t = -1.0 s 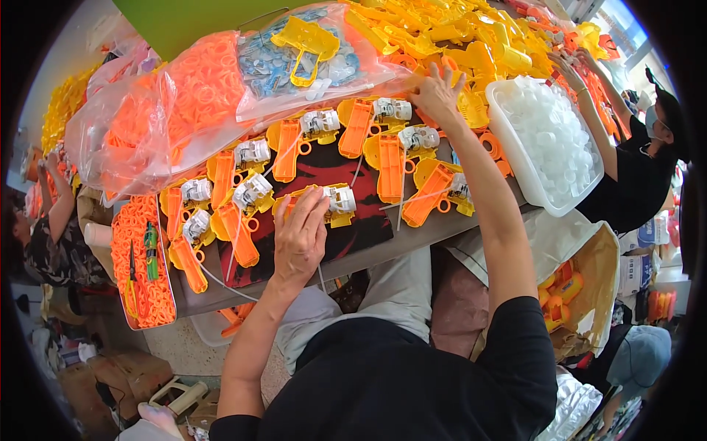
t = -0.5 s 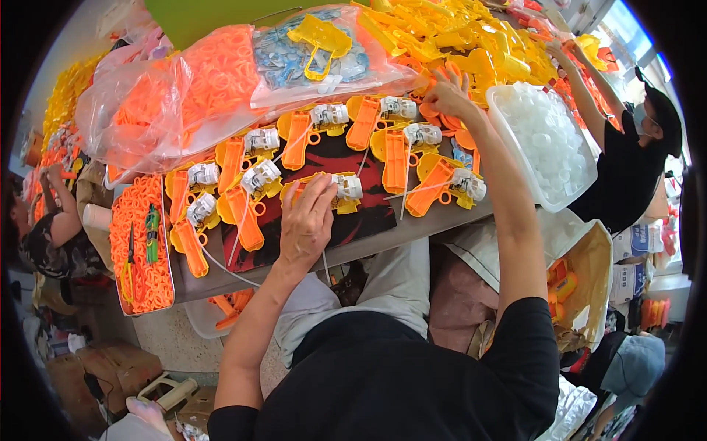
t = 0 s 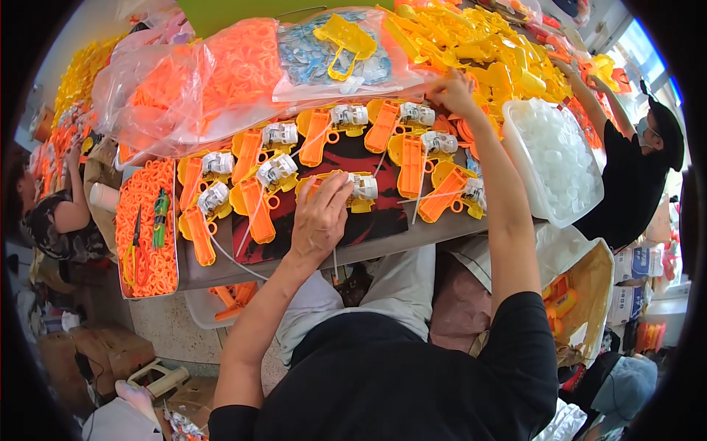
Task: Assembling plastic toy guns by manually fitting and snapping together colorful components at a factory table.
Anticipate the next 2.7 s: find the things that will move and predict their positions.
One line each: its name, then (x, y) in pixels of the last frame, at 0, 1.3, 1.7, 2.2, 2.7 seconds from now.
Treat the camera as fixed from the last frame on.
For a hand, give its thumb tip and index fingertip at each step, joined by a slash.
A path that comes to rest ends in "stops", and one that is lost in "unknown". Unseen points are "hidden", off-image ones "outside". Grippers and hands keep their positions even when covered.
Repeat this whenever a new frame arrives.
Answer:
yellow and orange toy gun assembly with white mechanism: (344, 190) (342, 186) (343, 186) (344, 183) (332, 198)
small orange trigger piece: (432, 97) (341, 203) (342, 200) (343, 206) hidden
left hand: (344, 202)/(351, 185) (334, 195)/(327, 185) (341, 191)/(328, 185) (343, 194)/(330, 187) (336, 244)/(324, 227)
right hand: (442, 99)/(438, 91) (347, 223)/(349, 207) (353, 221)/(343, 205) (365, 203)/(363, 185) (361, 200)/(361, 176)

